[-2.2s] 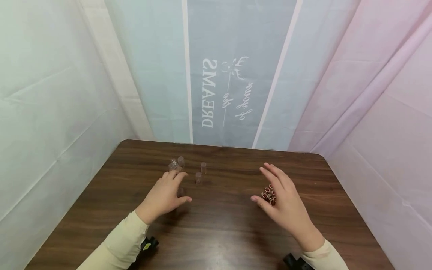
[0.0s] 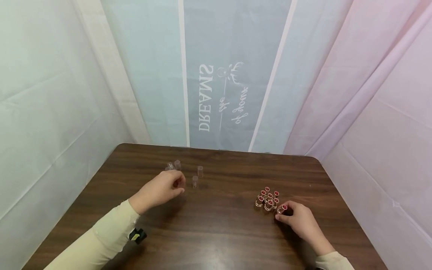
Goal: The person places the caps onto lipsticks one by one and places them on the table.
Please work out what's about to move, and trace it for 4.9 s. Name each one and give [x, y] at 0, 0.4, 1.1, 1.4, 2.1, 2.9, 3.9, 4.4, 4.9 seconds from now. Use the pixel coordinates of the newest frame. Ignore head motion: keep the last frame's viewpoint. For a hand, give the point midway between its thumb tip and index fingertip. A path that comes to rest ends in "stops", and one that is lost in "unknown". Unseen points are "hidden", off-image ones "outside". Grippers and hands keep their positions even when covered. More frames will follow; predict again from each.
red lipstick in gold tube: [282, 209] [290, 191] [237, 182] [230, 183] [212, 186] [210, 186] [211, 186] [211, 185] [215, 168]
clear plastic lipstick cap: [182, 186] [184, 184] [193, 180] [197, 181] [204, 171] [209, 176] [210, 180] [211, 180] [216, 164]
left hand: [185, 190] [188, 189] [195, 183] [199, 182] [208, 173] [212, 178] [213, 181] [214, 180] [201, 179]
right hand: [283, 216] [291, 197] [238, 189] [231, 191] [214, 195] [211, 191] [211, 191] [211, 190] [215, 176]

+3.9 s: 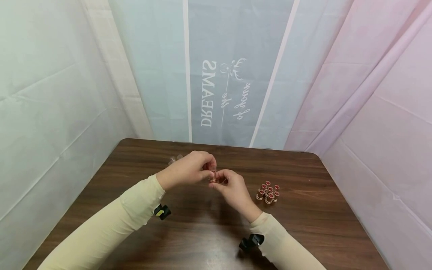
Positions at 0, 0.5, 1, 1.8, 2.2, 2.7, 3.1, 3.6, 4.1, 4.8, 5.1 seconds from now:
red lipstick in gold tube: [213, 179] [213, 178] [217, 162] [213, 159] stops
clear plastic lipstick cap: [213, 173] [214, 173] [218, 158] [214, 155] stops
left hand: [216, 175] [217, 173] [204, 172] [197, 182] [198, 183] [197, 183] [195, 182] [196, 178] [199, 174] stops
right hand: [214, 184] [214, 183] [217, 170] [215, 164] [214, 165] [214, 166] [215, 164] [236, 156] [261, 171] [280, 188] [284, 194]

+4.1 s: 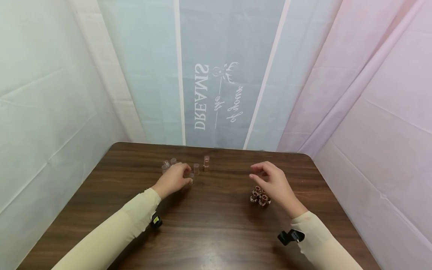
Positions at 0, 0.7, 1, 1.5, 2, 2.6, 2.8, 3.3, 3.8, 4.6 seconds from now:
red lipstick in gold tube: [269, 198] [269, 198] [269, 198] [269, 198] [270, 199] [269, 199] [270, 197] [267, 179] [241, 174] [211, 178]
right hand: [254, 174] [273, 189] [277, 196] [277, 204] [274, 206] [271, 206] [274, 205] [270, 188] [243, 183] [214, 186]

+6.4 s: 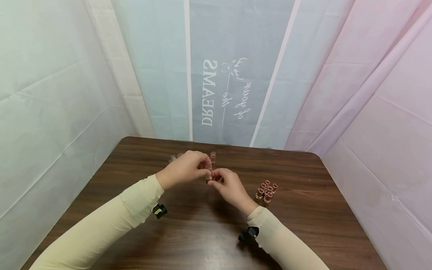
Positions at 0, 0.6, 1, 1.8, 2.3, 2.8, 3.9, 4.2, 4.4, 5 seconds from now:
red lipstick in gold tube: [209, 178] [207, 176] [213, 163] [223, 150] [224, 157] [222, 161] stops
clear plastic lipstick cap: [209, 172] [207, 170] [214, 157] [223, 145] [224, 152] [222, 156] stops
left hand: [213, 173] [213, 170] [206, 164] [193, 167] [191, 168] [192, 170] [180, 176] [174, 175] [171, 174] [165, 172]
right hand: [212, 181] [210, 182] [215, 170] [225, 153] [228, 162] [226, 165] [241, 143] [242, 144] [246, 152] [261, 178]

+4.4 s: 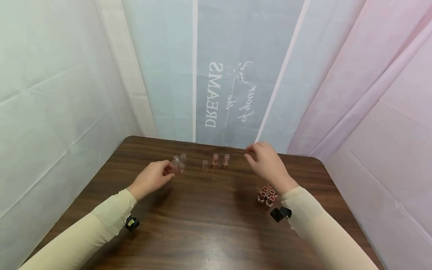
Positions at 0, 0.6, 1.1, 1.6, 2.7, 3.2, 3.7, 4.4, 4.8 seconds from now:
red lipstick in gold tube: [275, 192] [275, 192] [275, 192] [275, 192] [276, 192] [277, 192] [275, 191] [273, 161] [241, 162]
clear plastic lipstick cap: [175, 168] [175, 168] [175, 168] [176, 166] [183, 170] [189, 171] [198, 170] [200, 174] [206, 175]
left hand: [174, 174] [168, 172] [174, 170] [178, 171] [186, 170] [192, 170] [200, 169] [202, 175] [209, 177]
right hand: [249, 154] [264, 181] [279, 186] [287, 189] [281, 197] [278, 198] [279, 198] [275, 168] [242, 170]

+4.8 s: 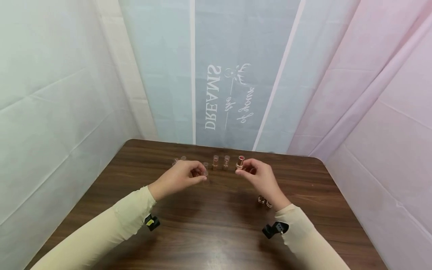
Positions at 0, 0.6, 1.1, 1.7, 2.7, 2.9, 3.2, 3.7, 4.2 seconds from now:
red lipstick in gold tube: [240, 163] [224, 172] [220, 174] [221, 177] [224, 176] [224, 177] [225, 176] [222, 177] [231, 165]
clear plastic lipstick cap: [205, 177] [212, 172] [216, 163] [221, 168] [225, 171] [225, 171] [225, 172] [223, 172] [233, 161]
left hand: [208, 179] [214, 172] [219, 163] [225, 168] [229, 171] [230, 172] [230, 172] [227, 174] [212, 178]
right hand: [242, 171] [226, 180] [222, 182] [223, 182] [226, 181] [226, 181] [227, 180] [223, 181] [232, 171]

